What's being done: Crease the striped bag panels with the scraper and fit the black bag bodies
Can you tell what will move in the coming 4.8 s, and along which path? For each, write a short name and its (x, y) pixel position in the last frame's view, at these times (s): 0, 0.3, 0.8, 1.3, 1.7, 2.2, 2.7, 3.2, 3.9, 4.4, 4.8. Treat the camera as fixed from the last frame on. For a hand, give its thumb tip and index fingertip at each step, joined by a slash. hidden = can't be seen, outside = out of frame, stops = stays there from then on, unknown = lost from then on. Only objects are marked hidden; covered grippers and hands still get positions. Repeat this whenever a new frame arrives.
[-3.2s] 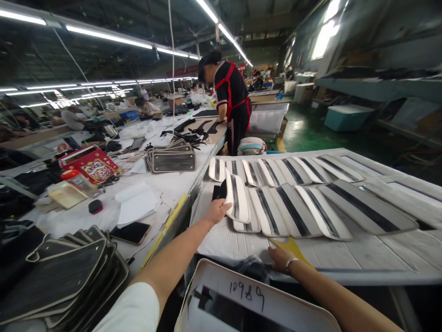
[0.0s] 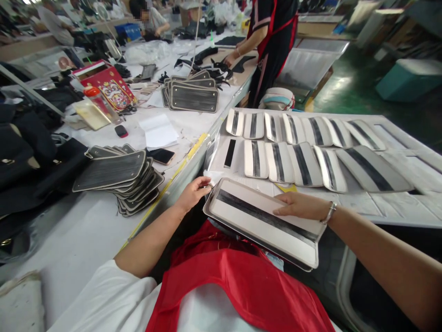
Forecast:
left hand: (211, 189)/(211, 181) (217, 197)/(215, 180) (217, 195)/(214, 180) (217, 197)/(217, 181) (216, 196)/(217, 184) (217, 193)/(214, 198) (214, 190)/(207, 199) (216, 190)/(207, 198) (222, 180)/(214, 193) (223, 180)/(215, 191) (211, 181)/(214, 191)
right hand: (274, 213)/(274, 213) (271, 210)/(268, 207) (266, 211)/(262, 207) (232, 207)/(222, 195) (222, 210)/(218, 193) unknown

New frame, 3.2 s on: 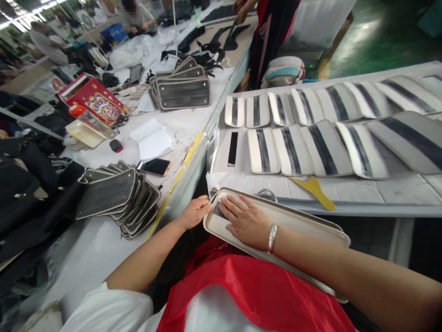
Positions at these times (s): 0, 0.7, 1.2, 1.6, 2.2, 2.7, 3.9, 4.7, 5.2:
left hand: (215, 206)/(206, 215) (221, 192)/(214, 207) (222, 193)/(215, 204) (207, 196)/(213, 206) (213, 210)/(215, 212) (212, 208)/(214, 213) (206, 208)/(216, 208) (209, 205)/(214, 208) (212, 204)/(213, 210)

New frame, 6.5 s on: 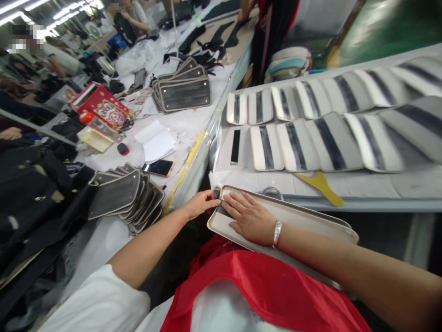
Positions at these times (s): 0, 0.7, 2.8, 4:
white striped bag panel with black lining: (278, 230) (268, 231) stops
black bag body with white numbered base: (278, 233) (267, 235) stops
left hand: (220, 202)/(212, 203) (219, 205)/(210, 206) (312, 266)/(324, 239) (298, 231)/(318, 234)
right hand: (227, 223)/(220, 203) (286, 199)/(274, 192) unknown

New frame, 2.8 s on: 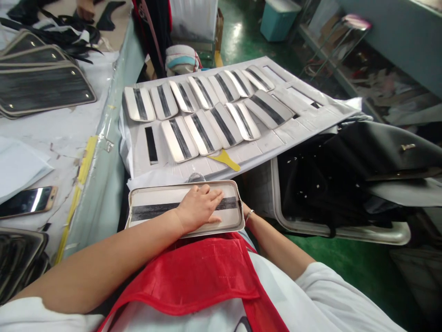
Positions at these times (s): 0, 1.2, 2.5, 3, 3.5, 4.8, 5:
white striped bag panel with black lining: (185, 209) (185, 209) (180, 212) (183, 211) (180, 211) (177, 212) (176, 211)
left hand: (220, 221)/(223, 197) (207, 199)/(220, 195) (220, 221)/(228, 202) stops

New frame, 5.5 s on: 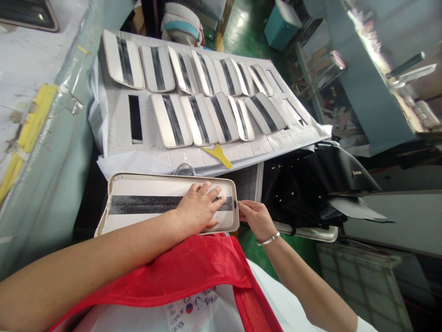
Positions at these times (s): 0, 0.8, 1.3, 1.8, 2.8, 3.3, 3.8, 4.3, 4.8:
white striped bag panel with black lining: (171, 205) (171, 205) (171, 205) (188, 206) (184, 207) (183, 204) (182, 204) (179, 205) (184, 206)
black bag body with white numbered base: (171, 208) (171, 209) (171, 209) (188, 211) (184, 212) (183, 208) (182, 209) (180, 209) (184, 210)
right hand: (236, 202)/(233, 209) (231, 201)/(234, 205) (229, 202)/(238, 204) (231, 201)/(236, 212) (231, 201)/(243, 209) (196, 179)/(196, 177) (190, 175)/(190, 177) (190, 182)/(194, 184) (203, 182)/(197, 182)

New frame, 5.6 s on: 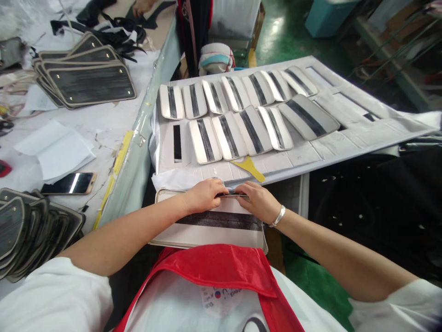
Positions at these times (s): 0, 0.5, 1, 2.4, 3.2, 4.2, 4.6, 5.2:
white striped bag panel with black lining: (211, 220) (211, 221) (210, 220) (202, 219) (196, 221) (204, 220) (198, 230) (201, 225)
black bag body with white numbered base: (211, 224) (211, 225) (210, 224) (202, 222) (197, 224) (204, 225) (198, 240) (201, 233)
left hand: (219, 198)/(230, 196) (221, 199)/(228, 200) (228, 205)/(224, 204) (171, 194)/(185, 189) (170, 203)/(179, 197) (177, 208)/(185, 197) (183, 262)/(189, 249) (188, 250)/(185, 252)
right hand: (238, 197)/(235, 195) (238, 202)/(235, 202) (245, 202)/(240, 199) (191, 194)/(192, 192) (185, 204)/(181, 196) (231, 212)/(229, 207) (206, 262)/(207, 252) (204, 248)/(210, 253)

